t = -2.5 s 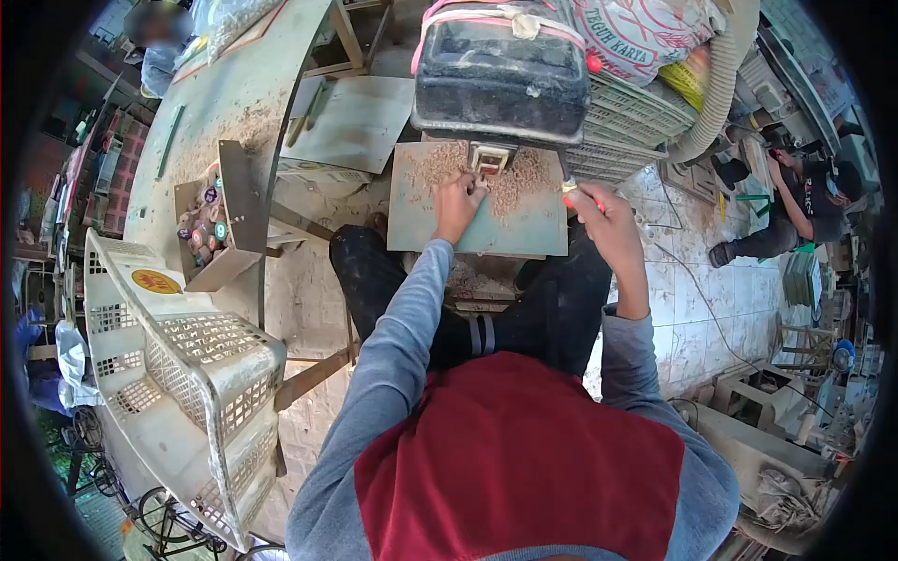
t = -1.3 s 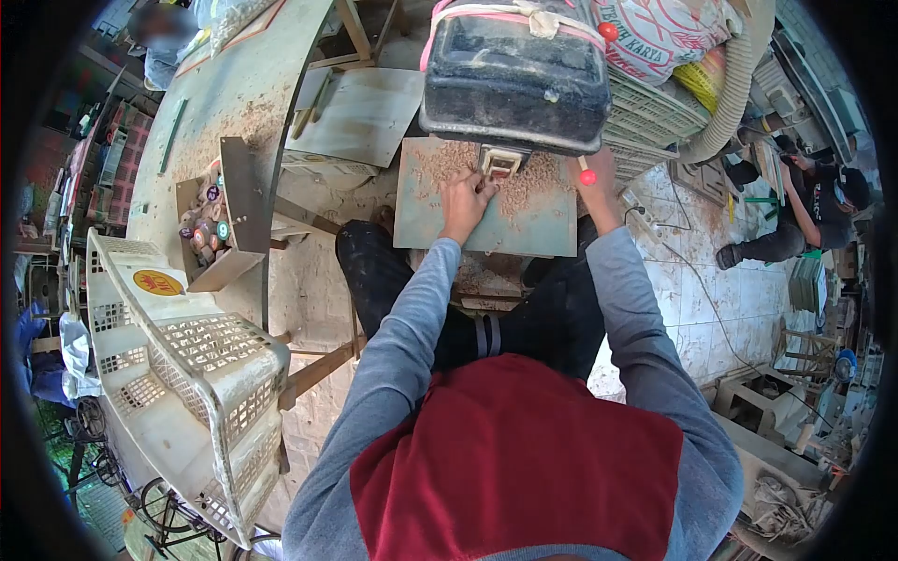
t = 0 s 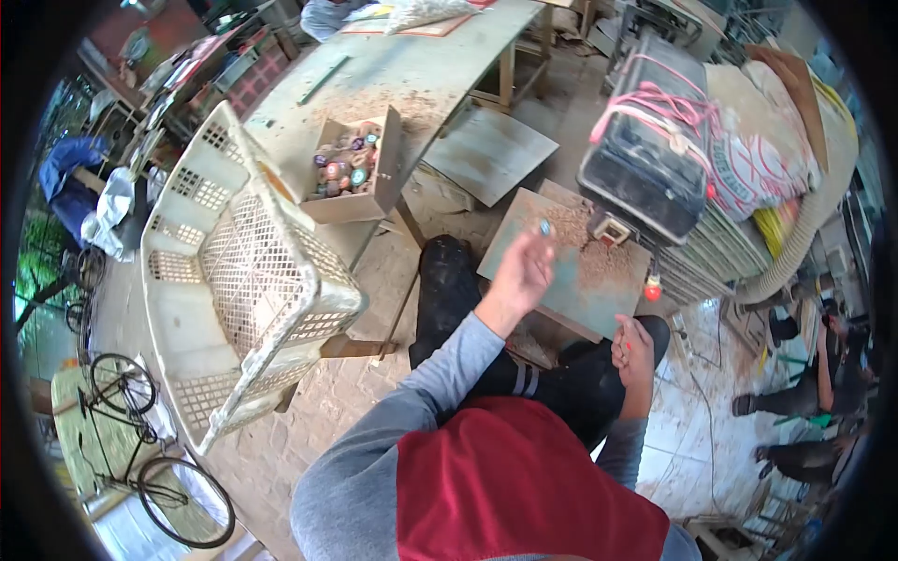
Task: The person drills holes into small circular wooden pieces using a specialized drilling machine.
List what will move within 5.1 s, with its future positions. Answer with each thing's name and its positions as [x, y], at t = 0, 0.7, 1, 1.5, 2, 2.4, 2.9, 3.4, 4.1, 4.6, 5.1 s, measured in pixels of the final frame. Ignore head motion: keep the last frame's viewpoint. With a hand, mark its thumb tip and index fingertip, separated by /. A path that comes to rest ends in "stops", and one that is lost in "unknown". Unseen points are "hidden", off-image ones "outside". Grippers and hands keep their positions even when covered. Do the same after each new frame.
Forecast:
drill press feed lever with red knobs: [652, 288] [652, 288] [652, 288] [652, 288] [652, 288] [651, 286] [646, 269] [662, 266] [646, 283] [660, 286] [660, 286]
handful of small wooden discs: hidden [571, 344] [571, 346] [580, 354] [665, 322] hidden hidden hidden hidden [621, 357] [595, 340]
wooden disc with red face: hidden hidden hidden [562, 269] [573, 266] [578, 249] [578, 252] [577, 251] [576, 249] [532, 232] hidden
left hand: [538, 229]/[542, 228] [577, 335]/[585, 316] [580, 329]/[587, 320] [564, 267]/[564, 265] [572, 274]/[569, 260] [581, 259]/[577, 246] [580, 260]/[574, 246] [579, 260]/[572, 249] [580, 258]/[573, 248] [523, 229]/[529, 240] [521, 211]/[530, 207]
right hand: [628, 321]/[617, 319] [597, 311]/[572, 327] [597, 310]/[567, 330] [590, 326]/[580, 340] [682, 293]/[662, 290] [653, 286]/[648, 283] [642, 273]/[644, 268] [654, 241]/[660, 231] [650, 281]/[640, 286] [632, 327]/[609, 326] [599, 317]/[588, 310]

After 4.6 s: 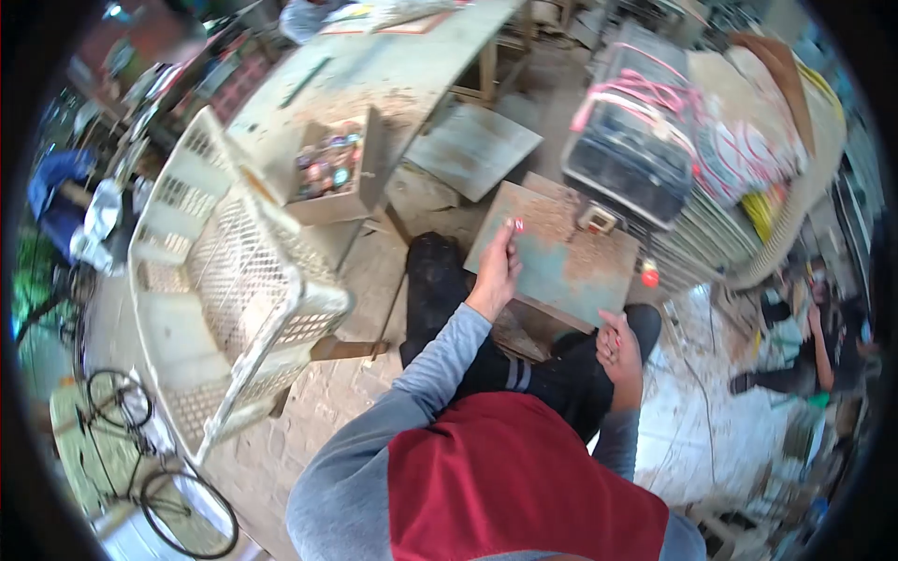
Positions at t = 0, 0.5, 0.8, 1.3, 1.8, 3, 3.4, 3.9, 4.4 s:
drill press feed lever with red knobs: [650, 275] [650, 275] [650, 275] [650, 275] [650, 275] [639, 246] [651, 255] [639, 255] [645, 276]
handful of small wooden discs: [613, 346] [586, 330] [573, 321] [568, 336] [623, 326] hidden hidden hidden [656, 318]
small round wooden disc: hidden hidden hidden [553, 265] [553, 266] [564, 242] [564, 243] [562, 243] [541, 245]
left hand: [508, 222]/[514, 233] [505, 204]/[514, 200] [569, 310]/[577, 294] [555, 267]/[552, 255] [553, 273]/[553, 256] [567, 253]/[561, 241] [566, 253]/[558, 242] [565, 252]/[560, 243] [554, 246]/[544, 245]
right hand: [623, 316]/[600, 316] [589, 307]/[577, 301] [579, 308]/[570, 295] [573, 316]/[567, 314] [633, 298]/[624, 293] [628, 246]/[636, 245] [635, 233]/[645, 220] [657, 204]/[664, 188] [671, 296]/[645, 295]

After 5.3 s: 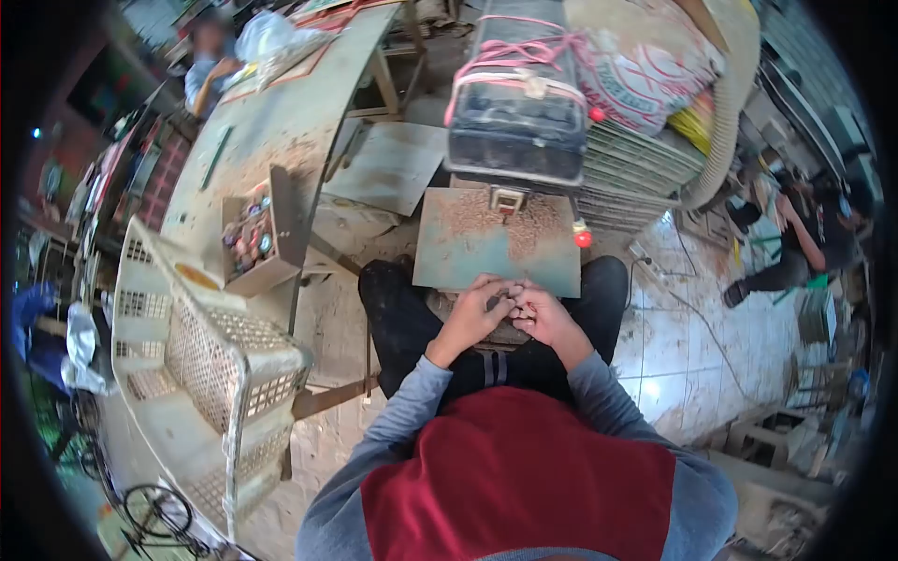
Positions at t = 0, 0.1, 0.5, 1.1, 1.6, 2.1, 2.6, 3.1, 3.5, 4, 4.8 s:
drill press feed lever with red knobs: [581, 234] [581, 234] [581, 234] [581, 234] [582, 234] [574, 231] [568, 216] [589, 206] [582, 212] [577, 215] [583, 233]
handful of small wooden discs: [518, 309] [526, 315] [531, 318] [556, 307] [598, 261] hidden hidden hidden hidden hidden [537, 302]
wooden disc with red face: [512, 290] [521, 286] [523, 295] [492, 250] [498, 247] [499, 228] [500, 227] [500, 227] [499, 228] [497, 226] [257, 198]
left hand: [509, 304]/[513, 282] [510, 303]/[514, 281] [517, 306]/[520, 288] [496, 258]/[488, 245] [499, 258]/[495, 243] [503, 237]/[495, 227] [504, 237]/[496, 227] [505, 237]/[495, 228] [505, 237]/[495, 232] [505, 236]/[496, 232] [267, 202]/[297, 172]
right hand: [518, 298]/[511, 286] [525, 303]/[517, 293] [528, 301]/[519, 306] [548, 286]/[545, 288] [603, 230]/[583, 236] [572, 236]/[569, 235] [561, 223]/[564, 218] [562, 202]/[568, 189] [570, 189]/[573, 171] [570, 172]/[574, 155] [531, 271]/[514, 282]

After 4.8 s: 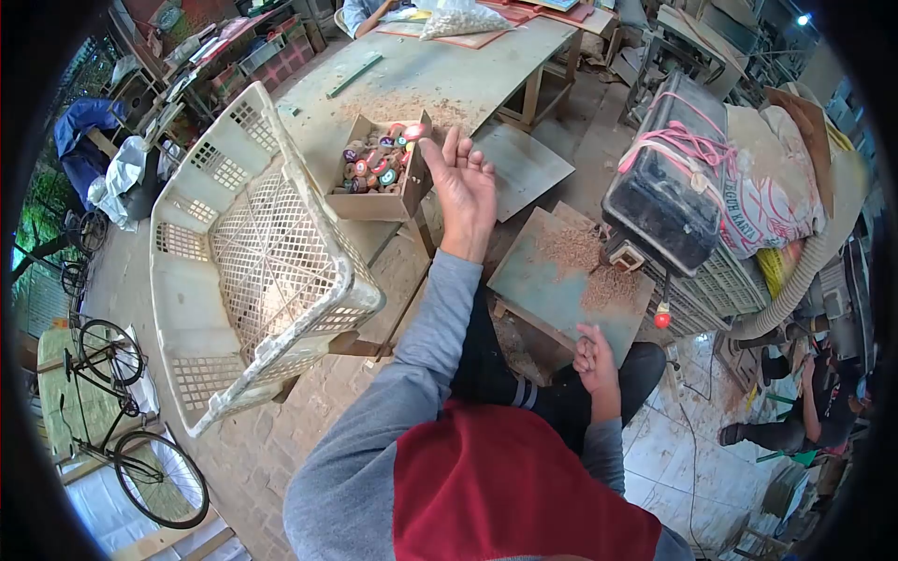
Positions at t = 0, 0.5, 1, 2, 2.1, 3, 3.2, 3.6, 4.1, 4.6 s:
drill press feed lever with red knobs: [662, 316] [662, 316] [662, 316] [662, 316] [662, 316] [654, 300] [654, 292] [671, 293] [671, 296] [657, 297]
handful of small wooden discs: [591, 355] [571, 353] [574, 365] [633, 359] [646, 355] hidden hidden hidden hidden hidden
wooden disc with red face: hidden hidden hidden [579, 297] [579, 294] [585, 275] stops
left hand: [425, 143]/[461, 133] [570, 346]/[578, 336] [577, 349]/[585, 339] [577, 306]/[577, 287] [578, 306]/[576, 288] [587, 285]/[582, 273] stops
right hand: [600, 326]/[580, 328] [576, 332]/[570, 322] [582, 338]/[575, 342] [646, 336]/[638, 331] [663, 331]/[652, 327] [646, 307]/[646, 305] [647, 298]/[648, 294] [646, 287]/[651, 286] [654, 282]/[662, 270] [677, 251]/[686, 234]

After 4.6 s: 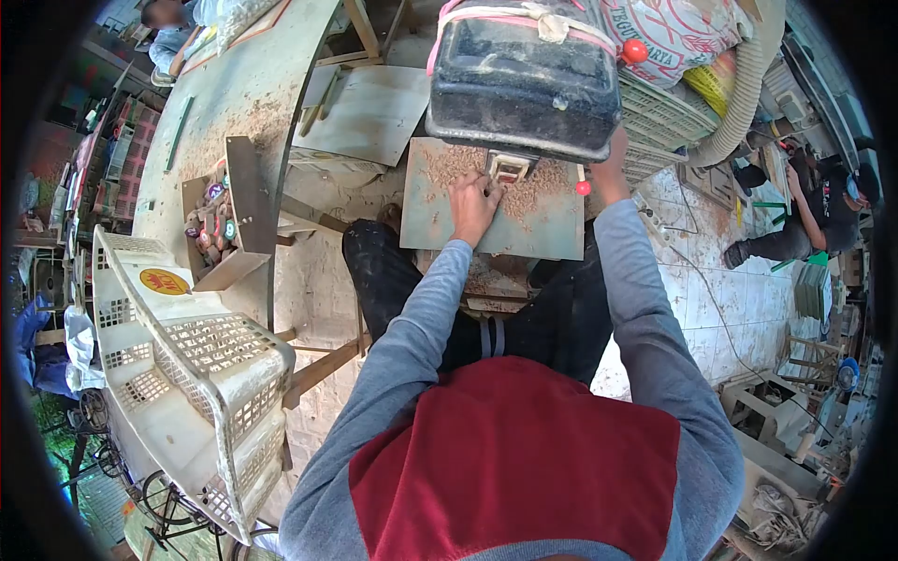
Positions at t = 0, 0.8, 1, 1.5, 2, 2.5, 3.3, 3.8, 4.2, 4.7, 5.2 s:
drill press feed lever with red knobs: [582, 178] [590, 202] [590, 202] [590, 202] [590, 202] [590, 202] [590, 202] [590, 205] [580, 190] [578, 162] [590, 174]
handful of small wooden discs: hidden hidden [543, 269] [524, 277] [505, 286] [535, 294] [574, 261] hidden hidden hidden hidden
wooden disc with red face: [492, 187] [421, 180] [263, 158] hidden hidden hidden hidden hidden hidden hidden hidden
wooden disc with red face: hidden hidden hidden hidden hidden [490, 219] [488, 216] [495, 189] stops
left hand: [501, 192]/[489, 186] [424, 180]/[435, 183] [246, 180]/[272, 153] [488, 264]/[494, 238] [495, 258]/[502, 247] [489, 206]/[488, 205] [495, 225]/[485, 210] [500, 198]/[492, 189] stops
right hand: [584, 113]/[586, 90] [581, 232]/[555, 243] [540, 239]/[521, 250] [531, 230]/[491, 246] [534, 231]/[492, 245] [547, 256]/[522, 263] [587, 229]/[568, 228] [605, 206]/[580, 209] [574, 198]/[574, 201] [564, 165]/[572, 163] [578, 137]/[580, 114]

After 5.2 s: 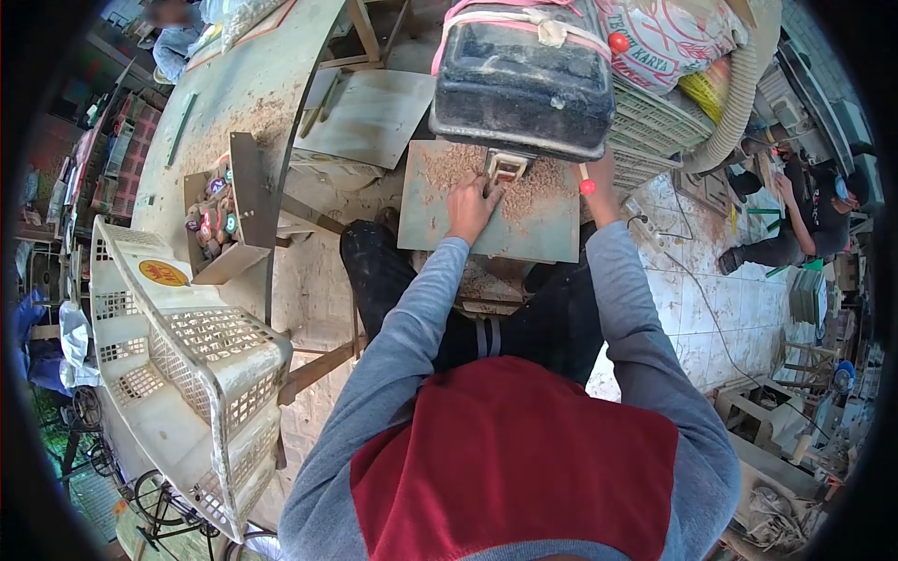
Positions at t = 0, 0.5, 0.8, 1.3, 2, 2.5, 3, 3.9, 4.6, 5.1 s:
drill press feed lever with red knobs: [585, 177] [585, 178] [590, 203] [588, 202] [588, 202] [588, 202] [588, 202] [572, 183] [593, 168] [576, 178]
wooden disc with red face: [492, 185] [492, 185] [475, 194] [197, 198] hidden hidden hidden hidden hidden hidden
wooden disc with purple face: hidden hidden hidden [529, 276] [501, 266] [485, 215] [483, 216] [493, 185] stops
left hand: [499, 195]/[486, 186] [499, 189]/[485, 183] [484, 189]/[474, 190] [240, 177]/[262, 144] [496, 275]/[503, 254] [483, 213]/[481, 209] [487, 224]/[484, 209] [500, 194]/[489, 182] stops
right hand: [574, 140]/[576, 118] [576, 132]/[577, 112] [617, 205]/[586, 198] [524, 236]/[501, 242] [554, 218]/[510, 215] [557, 234]/[530, 234] [594, 222]/[573, 213] [563, 190]/[567, 184] [561, 159]/[567, 142] [578, 119]/[578, 96]

